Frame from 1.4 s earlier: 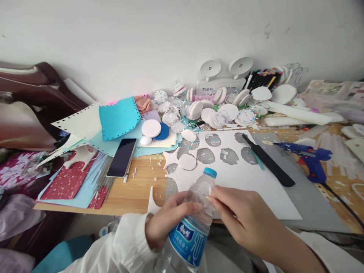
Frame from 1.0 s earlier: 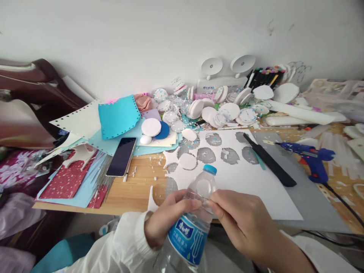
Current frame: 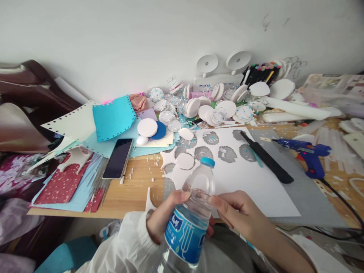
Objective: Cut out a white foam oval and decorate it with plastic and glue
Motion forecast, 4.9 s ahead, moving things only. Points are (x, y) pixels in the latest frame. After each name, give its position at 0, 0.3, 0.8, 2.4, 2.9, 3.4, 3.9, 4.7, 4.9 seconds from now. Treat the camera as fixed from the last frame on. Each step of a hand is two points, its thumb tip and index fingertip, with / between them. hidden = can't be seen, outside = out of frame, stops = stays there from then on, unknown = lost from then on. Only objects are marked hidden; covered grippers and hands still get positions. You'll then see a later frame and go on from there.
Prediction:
clear plastic water bottle with blue label: (187, 226) (188, 226) (188, 226) (191, 239) (205, 247) (201, 236) (199, 232) (185, 211) (181, 192)
thin silver wire: (202, 195) (206, 198) (206, 203) (208, 223) (228, 235) (223, 208) (216, 204) (205, 181) (199, 166)
left hand: (186, 191)/(209, 212) (184, 191)/(215, 203) (179, 188)/(211, 202) (198, 216)/(223, 210) (221, 241)/(237, 202) (219, 216)/(222, 186) (215, 214)/(213, 180) (206, 187)/(193, 171) (198, 169)/(186, 161)
right hand: (210, 195)/(230, 227) (218, 205)/(223, 238) (219, 209)/(234, 239) (208, 201)/(216, 197) (208, 191)/(211, 184) (210, 173)/(216, 180) (221, 170)/(219, 177) (216, 169)/(212, 172) (204, 158)/(210, 164)

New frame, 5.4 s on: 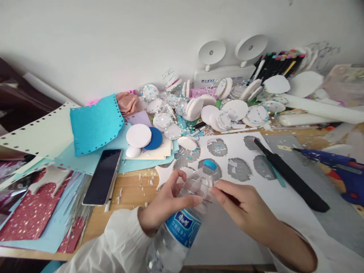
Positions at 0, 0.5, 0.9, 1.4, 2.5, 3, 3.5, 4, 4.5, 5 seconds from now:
left hand: (201, 199)/(186, 183) (199, 196)/(183, 181) (194, 198)/(180, 184) (198, 204)/(188, 186) (202, 216)/(196, 182) (193, 200)/(186, 183) (193, 192)/(188, 181) (190, 192)/(187, 171) (187, 198)/(185, 172) (192, 203)/(186, 174)
right hand: (213, 191)/(226, 207) (215, 190)/(213, 209) (216, 188)/(217, 208) (224, 176)/(221, 194) (214, 196)/(231, 206) (214, 196)/(230, 207) (217, 199)/(209, 202) (217, 195)/(215, 204) (220, 189)/(222, 205) (220, 188)/(220, 206)

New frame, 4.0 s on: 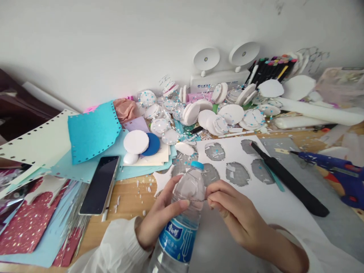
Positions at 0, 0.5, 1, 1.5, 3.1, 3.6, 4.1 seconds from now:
clear plastic water bottle with blue label: (179, 229) (178, 231) (180, 234) (180, 236) (161, 241) stops
thin silver wire: (198, 199) (197, 204) (199, 209) (200, 210) (198, 213) stops
left hand: (187, 201)/(185, 178) (185, 207)/(183, 179) (190, 213)/(183, 181) (192, 217)/(181, 190) (172, 188)/(200, 246) (176, 188)/(208, 225) (180, 182)/(215, 220)
right hand: (215, 203)/(214, 213) (217, 197)/(220, 214) (217, 196)/(219, 215) (221, 205)/(207, 194) (211, 222)/(196, 186) (209, 228)/(202, 187) (211, 224)/(202, 186)

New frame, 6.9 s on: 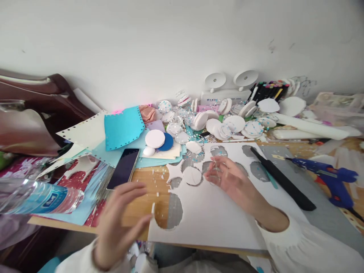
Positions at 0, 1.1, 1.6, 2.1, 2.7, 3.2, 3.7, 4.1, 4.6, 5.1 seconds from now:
thin silver wire: (209, 171) (217, 182) (218, 183) (221, 177) (214, 184) (217, 188) (215, 180) (217, 182) (215, 182) (216, 185)
rough-cut white foam oval: (192, 176) (192, 176) (192, 176) (193, 174) (204, 178) (205, 181) (200, 183) (199, 179) (202, 179) (203, 185)
left hand: (163, 217)/(161, 194) (198, 166)/(197, 176) (206, 169)/(207, 178) (196, 174)/(191, 166) (204, 182)/(205, 164) (209, 189)/(213, 167) (206, 195)/(204, 171) (206, 189)/(202, 167) (198, 183)/(206, 163) (194, 179)/(209, 175)
right hand: (227, 171)/(215, 160) (213, 170)/(215, 169) (216, 172)/(222, 173) (222, 167)/(228, 171) (213, 172)/(223, 177) (215, 174)/(226, 179) (231, 164)/(220, 170) (210, 195)/(217, 161) (212, 195)/(220, 159) (211, 198)/(217, 161)

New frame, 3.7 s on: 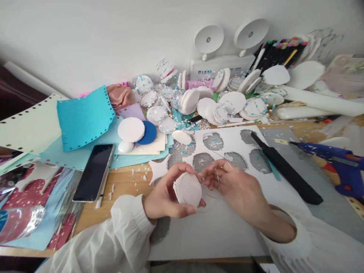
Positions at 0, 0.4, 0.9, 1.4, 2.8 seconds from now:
thin silver wire: (208, 190) (209, 190) (207, 192) (209, 197) (208, 196)
left hand: (195, 215)/(193, 176) (195, 205)/(189, 170) (183, 203)/(195, 164) (176, 200)/(200, 181) (184, 183)/(205, 175)
right hand: (231, 168)/(214, 172) (200, 207)/(209, 160) (203, 209)/(215, 159) (202, 212)/(210, 163) (205, 210)/(210, 162)

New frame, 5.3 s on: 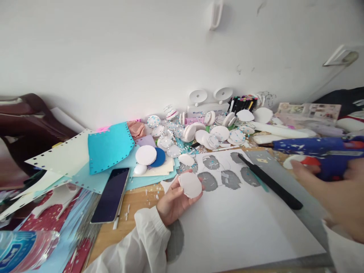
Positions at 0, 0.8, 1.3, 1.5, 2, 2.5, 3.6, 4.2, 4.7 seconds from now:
rough-cut white foam oval: (191, 184) (143, 160) (139, 175) (148, 187) (205, 202) stops
smooth thick white foam disc: (146, 155) (146, 155) (146, 155) (146, 155) (145, 155) (166, 172) hidden (169, 149) (156, 149)
blue hot glue gun: (324, 152) (254, 151) (258, 150) (260, 151) (262, 151) (260, 151) (262, 150) (256, 151) (258, 151)
left hand: (182, 187)/(190, 169) (117, 167)/(141, 153) (110, 179)/(138, 165) (126, 192)/(145, 176) (168, 175)/(167, 160) (159, 182)/(159, 168) (182, 178)/(191, 174) (175, 150)/(170, 143) (162, 145)/(161, 139)
right hand: (288, 162)/(316, 168) (239, 162)/(248, 162) (241, 160)/(249, 159) (241, 160)/(250, 159) (242, 160)/(249, 160) (240, 160)/(248, 162) (242, 159)/(249, 160) (238, 160)/(245, 161) (239, 160)/(245, 161)

